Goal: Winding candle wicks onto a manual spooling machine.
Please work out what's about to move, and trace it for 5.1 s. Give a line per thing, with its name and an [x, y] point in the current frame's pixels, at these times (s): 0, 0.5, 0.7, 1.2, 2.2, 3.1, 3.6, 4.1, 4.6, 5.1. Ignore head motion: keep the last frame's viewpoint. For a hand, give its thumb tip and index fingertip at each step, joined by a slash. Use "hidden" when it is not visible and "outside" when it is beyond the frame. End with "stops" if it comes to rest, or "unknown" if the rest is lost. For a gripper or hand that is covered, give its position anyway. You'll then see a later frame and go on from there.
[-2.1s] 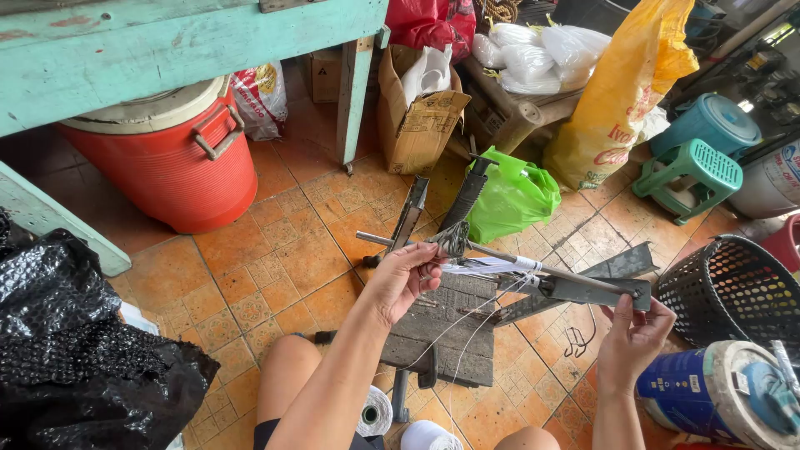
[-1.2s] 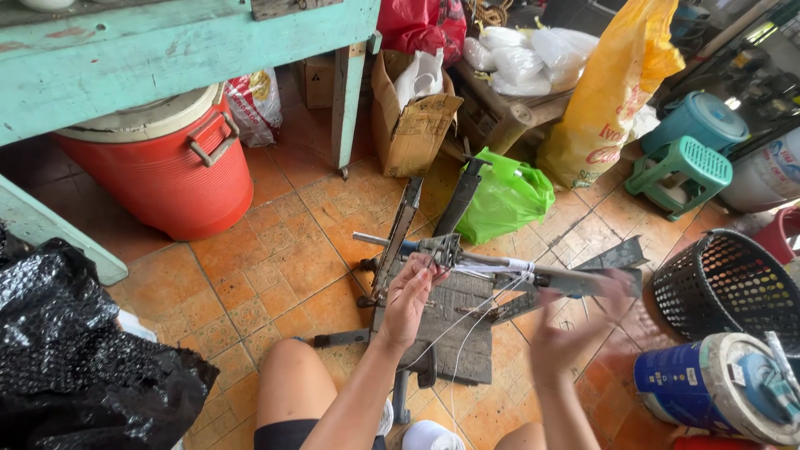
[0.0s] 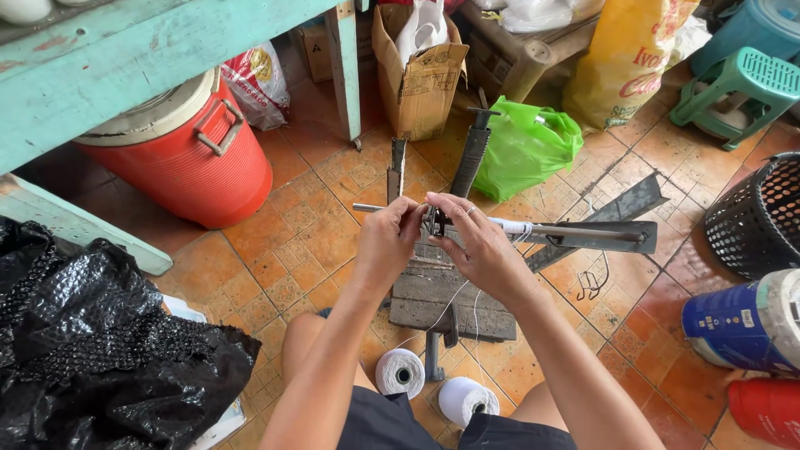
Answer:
metal winding reel frame: [540, 231] [549, 233] [548, 232] [543, 227] [532, 227] [553, 231] [549, 228] [549, 226] [550, 225] [534, 213]
left hand: [423, 208]/[421, 227] [427, 235]/[428, 237] [428, 227]/[425, 231] [424, 220]/[418, 231] [420, 220]/[423, 218] [422, 225]/[420, 227] [431, 237]/[426, 240] [427, 228]/[421, 235] [428, 240]/[410, 216] [432, 231]/[409, 191]
right hand: [437, 242]/[431, 199] [442, 247]/[434, 206] [441, 245]/[433, 205] [443, 244]/[433, 204] [441, 233]/[420, 210] [441, 242]/[426, 217] [442, 222]/[413, 201] [443, 227]/[404, 192] [458, 223]/[428, 166] [436, 207]/[435, 178]

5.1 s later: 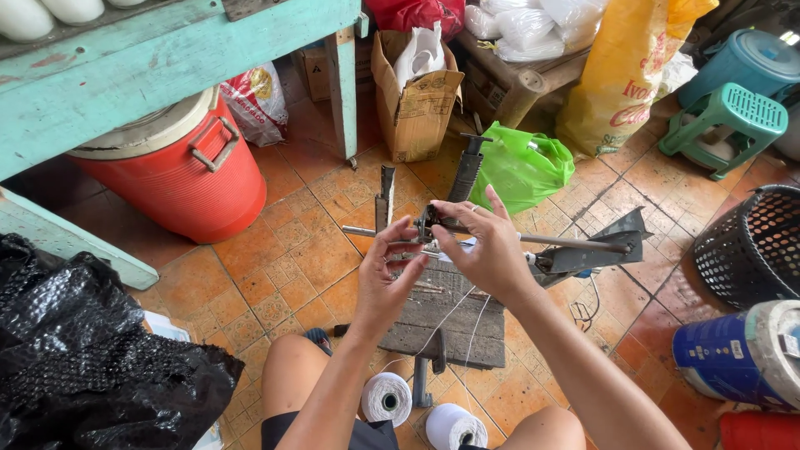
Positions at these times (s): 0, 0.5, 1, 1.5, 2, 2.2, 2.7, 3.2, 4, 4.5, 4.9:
metal winding reel frame: [531, 241] [514, 243] [503, 245] [505, 234] [507, 232] [498, 238] [489, 229] [493, 223] [487, 236] [483, 233] [475, 231]
white wick string: [468, 297] [468, 297] [468, 297] [468, 297] [468, 297] [468, 297] [468, 297] [475, 291] [470, 286] [465, 287] [458, 284]
wire crank with white pull cord: [584, 311] [584, 311] [584, 311] [584, 311] [584, 311] [584, 311] [584, 311] [584, 311] [570, 299] [588, 299] [579, 297]
left hand: [430, 256]/[408, 216] [430, 245]/[420, 207] [413, 244]/[400, 206] [418, 233]/[401, 192] [424, 228]/[408, 188] [420, 231]/[397, 192] [485, 295]/[450, 264] [471, 330]/[470, 343] [447, 366]/[446, 373] [443, 368]/[442, 381] [443, 368]/[442, 379]
right hand: [435, 233]/[434, 204] [606, 261]/[639, 247] [601, 256]/[622, 246] [605, 256]/[622, 240] [613, 250]/[632, 233] [599, 264]/[614, 250] [560, 309]/[595, 284] [578, 323]/[589, 305] [558, 306]/[574, 286] [576, 316]/[596, 299] [569, 318]/[584, 300]

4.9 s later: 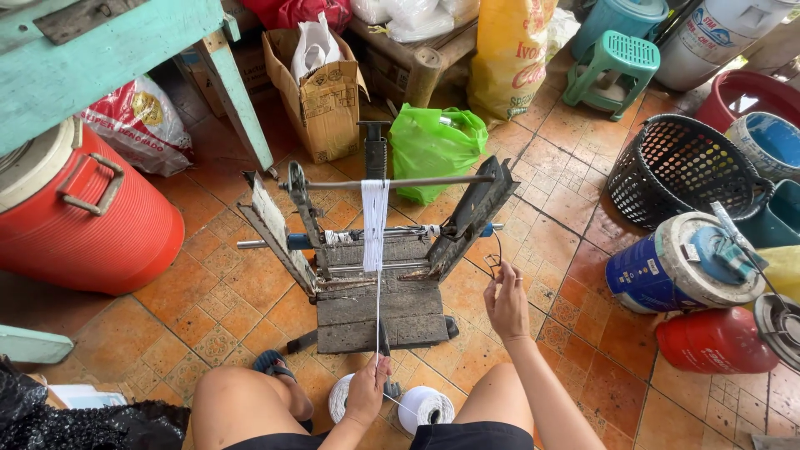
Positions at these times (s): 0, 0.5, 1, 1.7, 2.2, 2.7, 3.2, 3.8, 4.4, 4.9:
metal winding reel frame: [390, 219] [382, 223] [383, 223] [369, 227] [368, 231] [365, 227] [375, 225] [375, 225] [380, 232] [382, 247]
white wick string: [379, 275] [378, 282] [383, 287] [360, 298] [357, 291] [355, 284] [379, 272] [386, 284] [386, 307] [377, 297]
wire crank with white pull cord: [496, 260] [512, 219] [505, 204] [493, 204] [507, 227] [487, 240] [483, 239] [483, 239] [492, 248] [510, 226]
left hand: [386, 361]/[390, 372] [388, 360]/[390, 375] [386, 360]/[387, 377] [361, 365]/[364, 378] unknown
right hand: [493, 282]/[501, 261] [520, 230]/[538, 208] [500, 207]/[496, 200] [489, 207]/[485, 203] [495, 229]/[506, 221] [494, 243]/[499, 239] [456, 271]/[456, 261] [456, 278]/[464, 264] [489, 313]/[495, 305] [523, 222]/[526, 214]

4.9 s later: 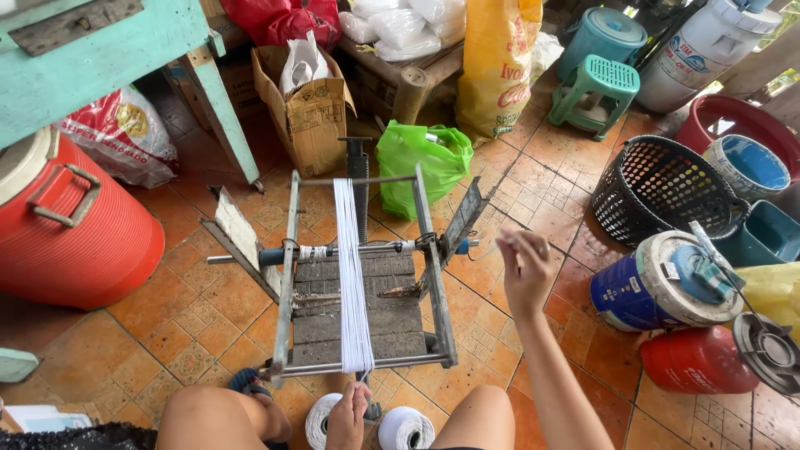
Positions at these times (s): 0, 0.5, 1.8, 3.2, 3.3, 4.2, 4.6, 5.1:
metal winding reel frame: [360, 262] [356, 237] [356, 245] [363, 259] [372, 259] [366, 270] [361, 242] [358, 268]
white wick string: [355, 312] [353, 283] [356, 300] [359, 322] [366, 304] [371, 310] [355, 283] [350, 310]
wire crank with white pull cord: [485, 244] [481, 196] [469, 261] [481, 255] [477, 261] [487, 232] [480, 192] [470, 260]
right hand: [500, 240]/[502, 232] [486, 182]/[483, 165] [481, 319]/[478, 313] [484, 239]/[480, 244] [476, 265]/[476, 268] [504, 199]/[503, 194] [481, 171]/[478, 162] [475, 263]/[469, 259]

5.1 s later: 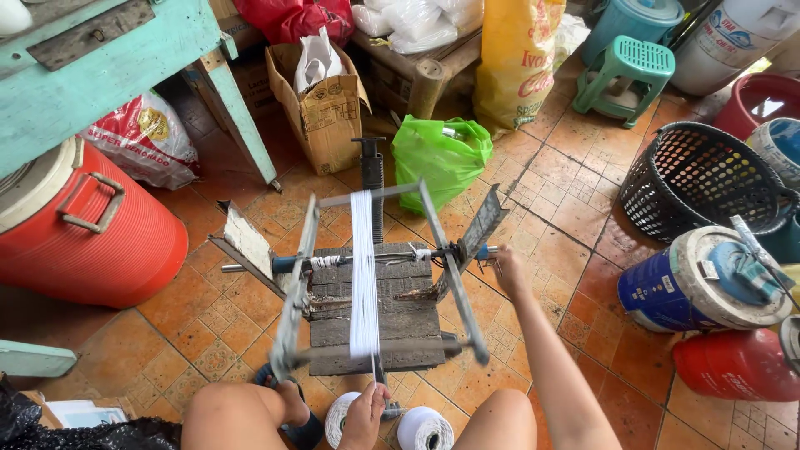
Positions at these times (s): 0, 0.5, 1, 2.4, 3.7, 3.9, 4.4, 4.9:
metal winding reel frame: [372, 269] [372, 262] [370, 274] [372, 250] [371, 248] [367, 262] [366, 257] [371, 272]
white wick string: [365, 312] [367, 313] [372, 310] [370, 300] [362, 292] [358, 312] [362, 309] [372, 289]
wire crank with white pull cord: [488, 260] [491, 267] [509, 232] [486, 267] [506, 188] [483, 251] [489, 268] [507, 207]
left hand: [380, 390]/[387, 400] [379, 395]/[386, 405] [382, 374]/[388, 383] [382, 393]/[388, 404] [376, 378]/[383, 387] [379, 385]/[383, 393] [377, 392]/[381, 402] [377, 385]/[383, 394]
right hand: [493, 261]/[488, 258] [518, 308]/[520, 317] [525, 201]/[532, 181] [484, 322]/[490, 301] [511, 209]/[502, 189] [496, 241]/[494, 249] [535, 315]/[534, 309] [524, 178]/[519, 181]

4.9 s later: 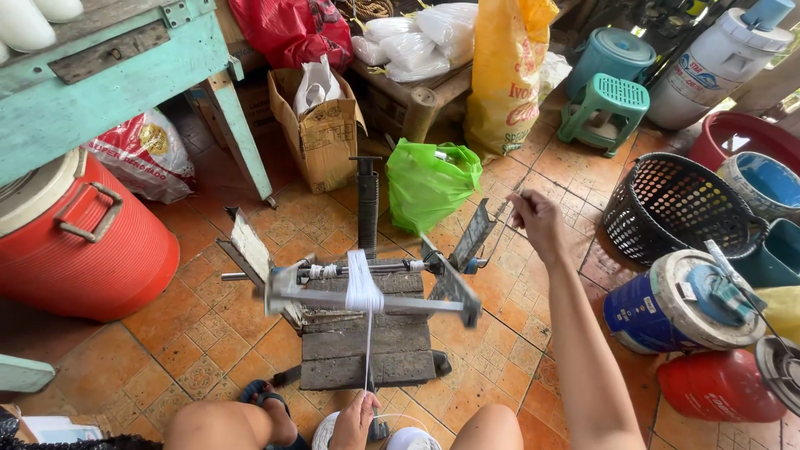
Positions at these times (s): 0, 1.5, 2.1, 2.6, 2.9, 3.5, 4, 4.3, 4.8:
metal winding reel frame: [369, 285] [371, 280] [368, 288] [364, 271] [368, 287] [362, 278] [366, 267] [370, 272] [373, 288]
white wick string: [366, 304] [375, 298] [361, 312] [352, 318] [349, 327] [354, 319] [359, 316] [360, 316] [370, 319]
wire crank with white pull cord: [498, 225] [499, 216] [481, 283] [475, 274] [492, 267] [473, 284] [473, 281] [480, 283] [506, 248]
right hand: [513, 199]/[508, 202] [512, 183]/[513, 187] [493, 289]/[488, 290] [494, 322]/[496, 320] [517, 239]/[514, 243] [479, 236]/[484, 225] [469, 345]/[469, 348] [503, 332]/[510, 348] [533, 206]/[524, 202]

